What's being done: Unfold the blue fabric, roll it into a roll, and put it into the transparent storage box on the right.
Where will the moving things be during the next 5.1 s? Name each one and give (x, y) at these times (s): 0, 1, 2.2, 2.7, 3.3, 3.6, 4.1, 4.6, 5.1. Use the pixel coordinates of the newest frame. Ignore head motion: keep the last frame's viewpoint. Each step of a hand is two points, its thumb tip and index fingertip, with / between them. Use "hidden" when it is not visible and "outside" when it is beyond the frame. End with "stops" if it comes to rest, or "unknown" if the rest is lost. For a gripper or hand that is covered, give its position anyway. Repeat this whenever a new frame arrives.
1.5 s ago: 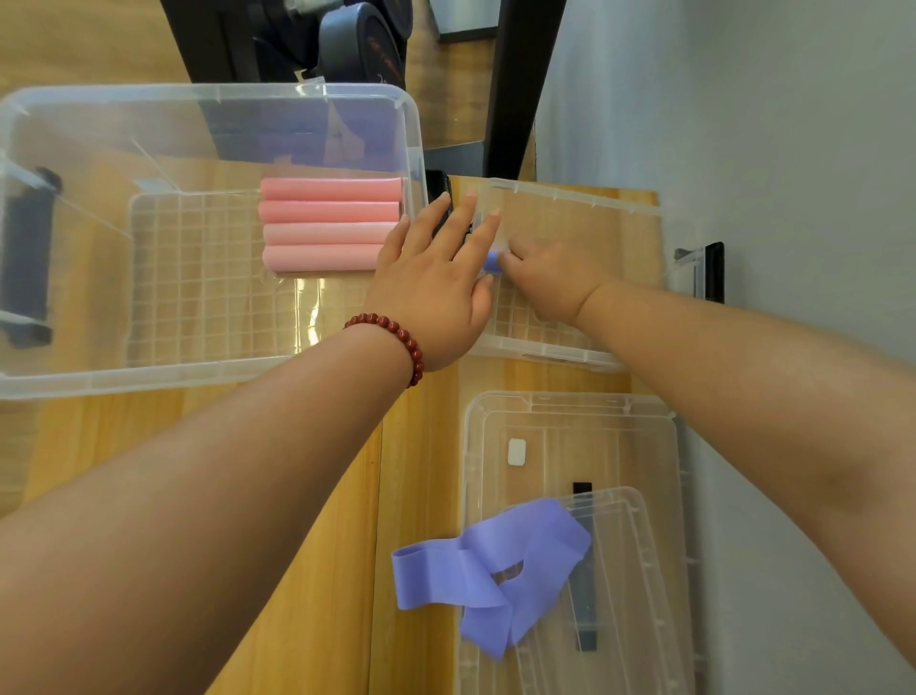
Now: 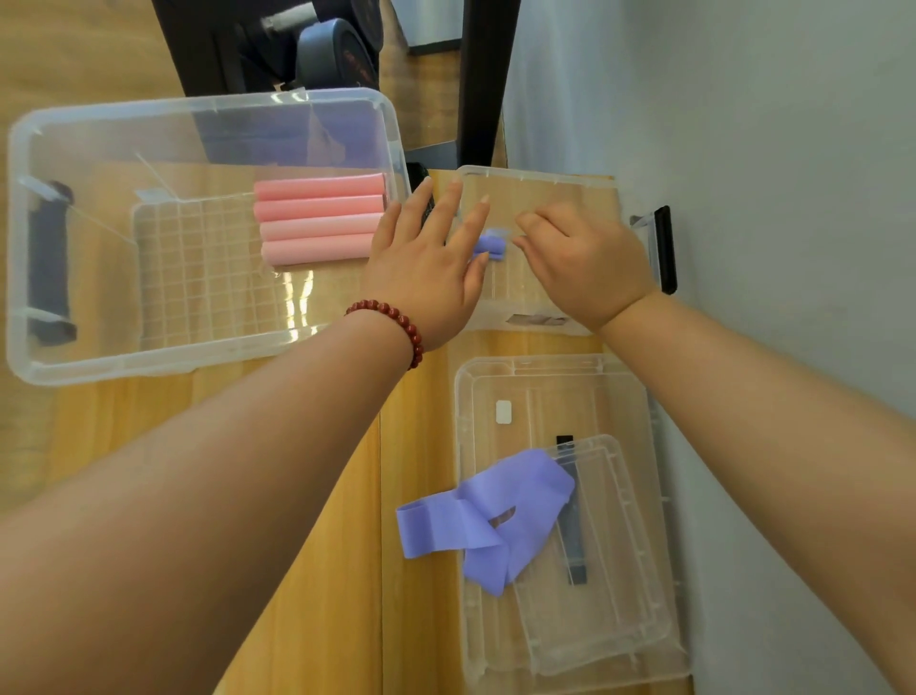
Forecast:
blue fabric band: (498, 510) (498, 510) (484, 507) (477, 534) (489, 632) (494, 624) (475, 632) (463, 657) (459, 620)
left hand: (481, 248)/(479, 189) (380, 548)/(384, 490) (389, 549)/(386, 496) (389, 559)/(384, 509) (468, 674)/(474, 632) (474, 655)/(485, 628) (455, 666)/(464, 688) outside (446, 647)/(462, 657)
right hand: (520, 225)/(526, 219) (439, 555)/(459, 517) (451, 568)/(450, 522) (466, 583)/(452, 550) (513, 668)/outside (512, 658)/(509, 689) (489, 655)/(489, 689) outside (471, 644)/(474, 658)

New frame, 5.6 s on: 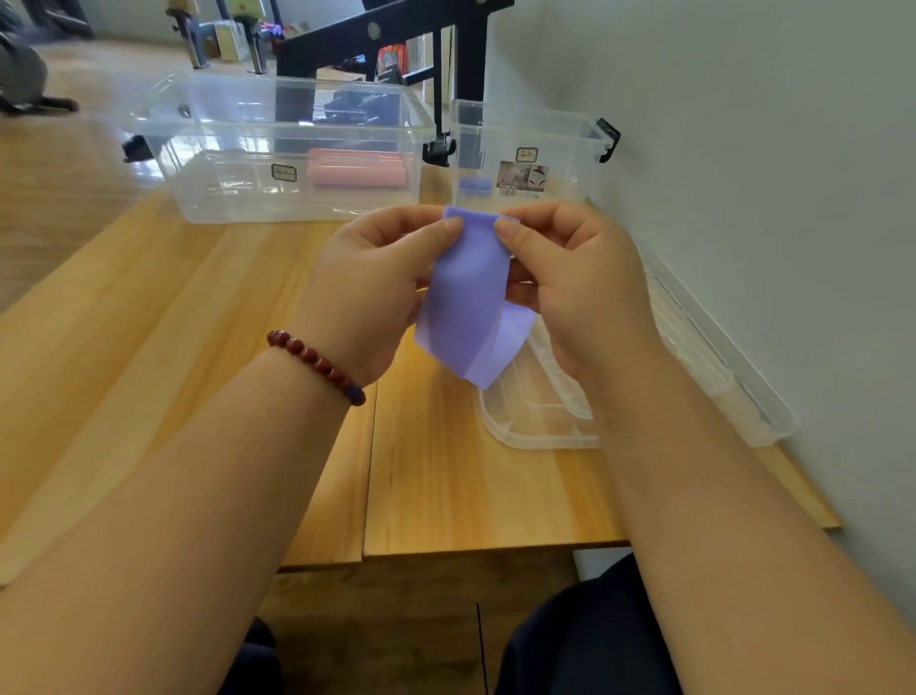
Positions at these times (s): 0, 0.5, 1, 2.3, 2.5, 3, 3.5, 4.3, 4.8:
blue fabric band: (469, 298) (482, 280) (450, 293) (447, 312) (443, 310) (456, 344) (461, 341) (460, 321) (441, 320)
left hand: (453, 225)/(465, 226) (480, 259)/(475, 270) (408, 331)/(406, 341) (311, 339)/(309, 313) (313, 339)/(305, 327) (352, 377)/(362, 346) (338, 355)/(352, 340) (444, 279)/(454, 236) (430, 243)/(453, 240)
right hand: (498, 227)/(494, 224) (514, 207)/(519, 203) (577, 186)/(576, 178) (612, 272)/(608, 262) (599, 273)/(596, 265) (591, 276)/(588, 269) (593, 283)/(593, 260) (510, 241)/(489, 234) (463, 244)/(456, 233)

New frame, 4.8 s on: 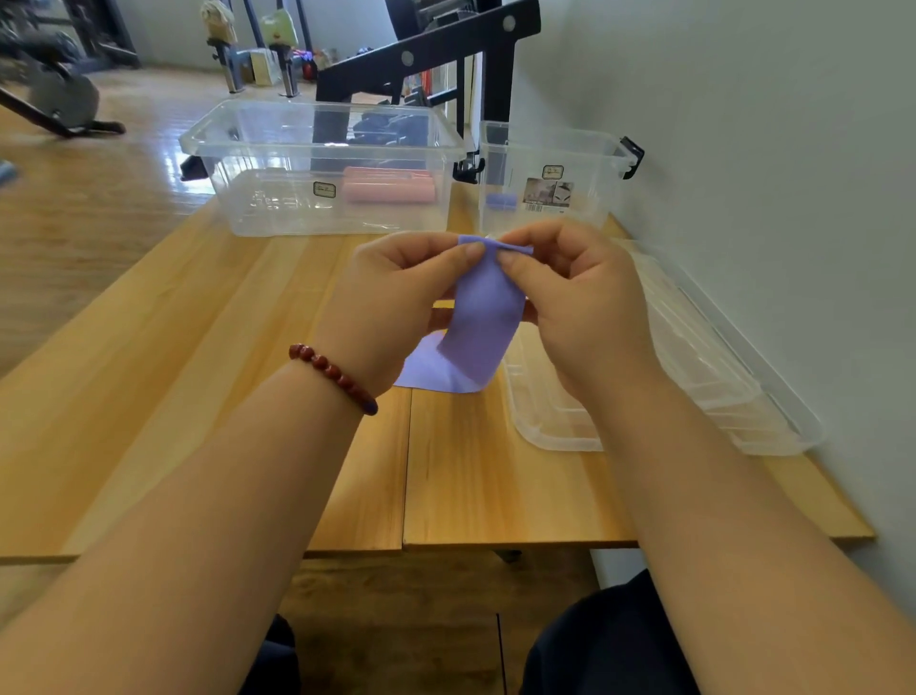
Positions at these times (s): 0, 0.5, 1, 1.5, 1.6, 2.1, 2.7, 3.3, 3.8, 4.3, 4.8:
blue fabric band: (478, 324) (477, 336) (471, 340) (477, 334) (482, 333) (485, 337) (479, 344) (479, 343) (480, 341) (478, 343) (489, 342)
left hand: (470, 253)/(491, 251) (451, 273)/(483, 264) (459, 274)/(470, 261) (464, 278)/(479, 266) (471, 278)/(482, 264) (469, 268)/(482, 264) (470, 281)/(486, 275) (462, 287)/(487, 276) (467, 284)/(496, 276) (470, 278)/(486, 257) (471, 288)/(486, 277)
right hand: (500, 254)/(495, 244) (501, 265)/(493, 263) (499, 271)/(486, 255) (507, 259)/(504, 251) (512, 259)/(507, 249) (509, 267)/(506, 255) (503, 280)/(493, 264) (502, 277)/(499, 267) (510, 278)/(505, 260) (502, 283)/(504, 264) (512, 269)/(510, 258)

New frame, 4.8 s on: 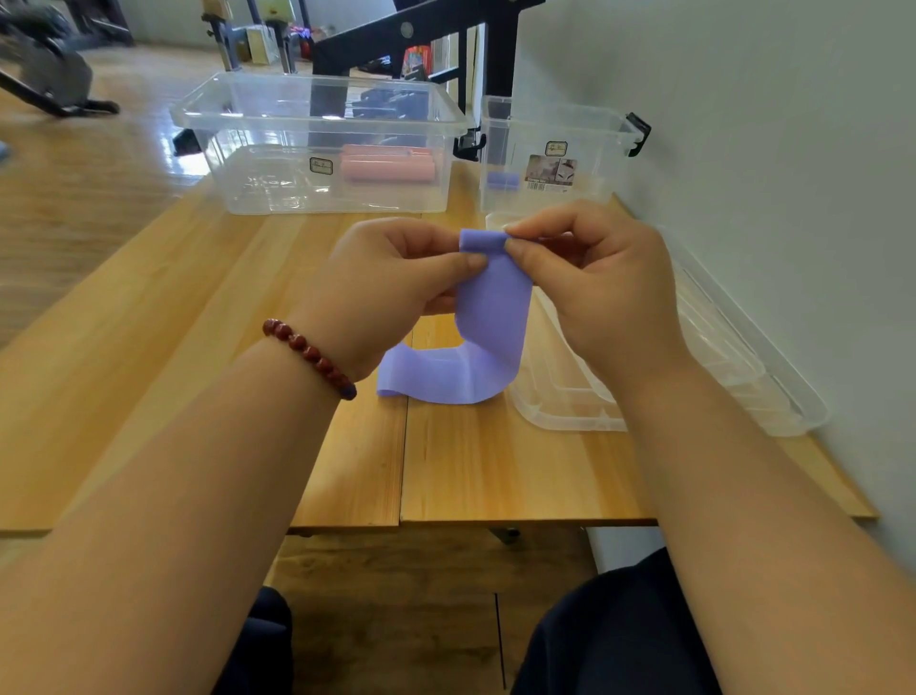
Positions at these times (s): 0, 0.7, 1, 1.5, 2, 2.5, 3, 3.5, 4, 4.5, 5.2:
left hand: (470, 262)/(485, 251) (466, 248)/(492, 239) (463, 246)/(488, 232) (454, 256)/(487, 238) (461, 259)/(487, 231) (475, 256)/(480, 230) (466, 251)/(485, 243) (467, 256)/(486, 239) (477, 257)/(489, 244) (463, 249)/(491, 238) (474, 248)/(505, 237)
right hand: (513, 242)/(511, 229) (510, 255)/(501, 232) (513, 253)/(502, 232) (519, 245)/(513, 226) (516, 253)/(503, 233) (499, 258)/(499, 235) (509, 241)/(513, 228) (508, 242)/(512, 235) (518, 245)/(511, 241) (515, 251)/(500, 239) (507, 251)/(510, 231)

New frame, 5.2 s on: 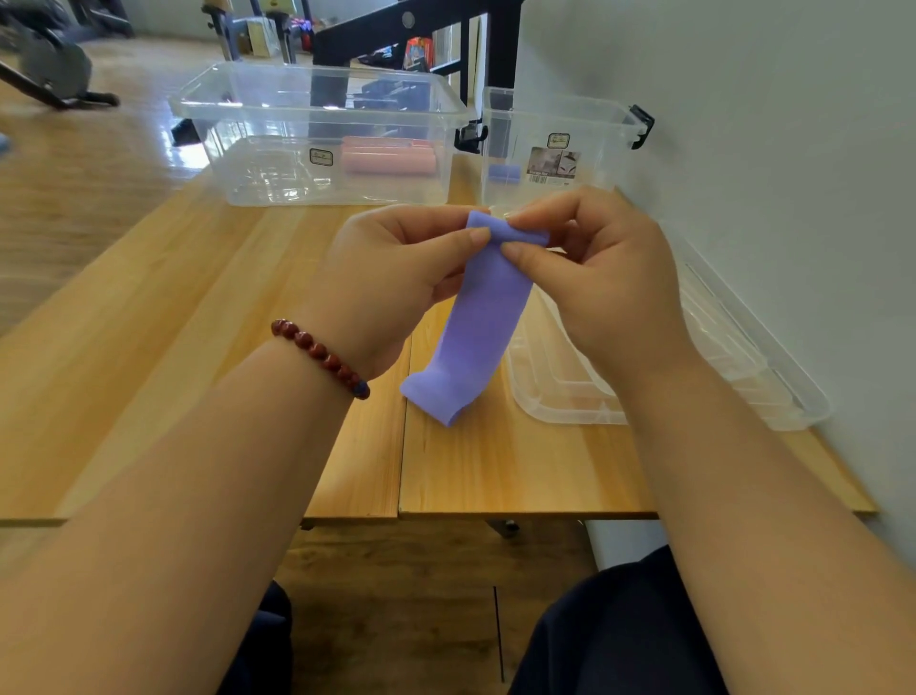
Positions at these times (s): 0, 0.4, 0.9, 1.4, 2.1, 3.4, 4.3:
blue fabric band: (482, 307) (490, 306) (487, 308) (478, 306) (485, 298) (497, 292) (495, 292)
left hand: (475, 239)/(506, 228) (474, 246)/(502, 212) (478, 249)/(503, 221) (468, 242)/(484, 211) (485, 250)/(501, 244) (478, 227)/(489, 203) (477, 254)/(496, 230)
right hand: (508, 242)/(511, 221) (510, 230)/(519, 208) (511, 244)/(521, 228) (508, 241)/(503, 208) (528, 234)/(508, 212) (512, 227)/(510, 200) (518, 248)/(512, 227)

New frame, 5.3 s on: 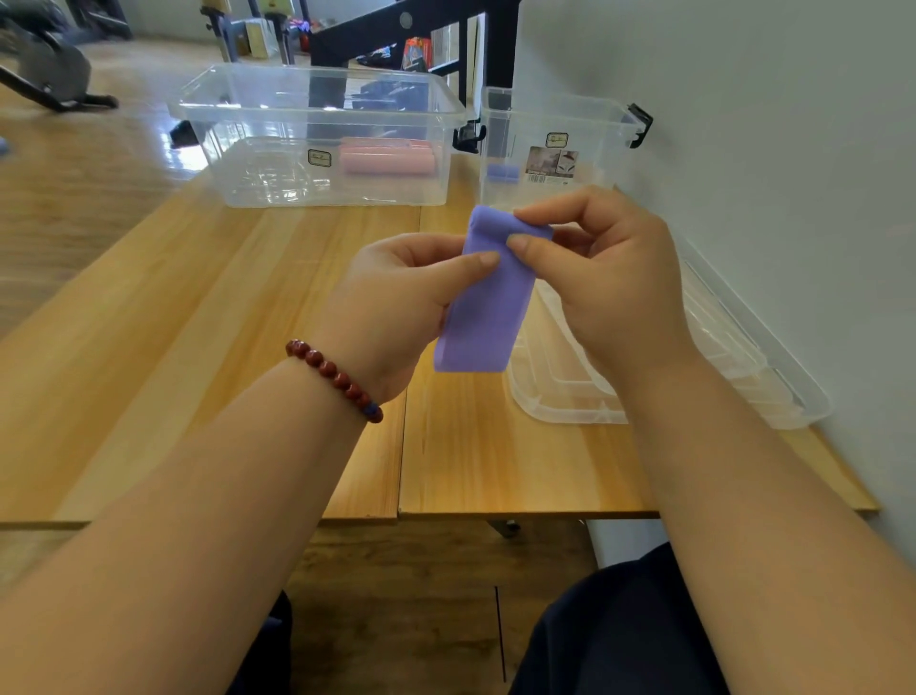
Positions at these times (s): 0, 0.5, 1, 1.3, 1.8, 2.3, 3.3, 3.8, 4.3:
blue fabric band: (490, 284) (492, 288) (477, 284) (487, 282) (488, 279) (472, 278) (487, 268) (486, 272) (486, 261)
left hand: (480, 262)/(491, 253) (498, 250)/(510, 262) (466, 237)/(484, 241) (478, 259)/(486, 254) (454, 257)/(473, 250) (456, 249)/(462, 242) (460, 263)/(474, 255) (468, 250)/(473, 254) (470, 245)/(479, 234)
right hand: (517, 239)/(519, 212) (517, 243)/(506, 239) (501, 233)/(499, 223) (507, 226)/(508, 219) (496, 241)/(500, 226) (486, 262)/(488, 236) (505, 259)/(509, 241) (505, 267)/(497, 248) (505, 249)/(512, 240)

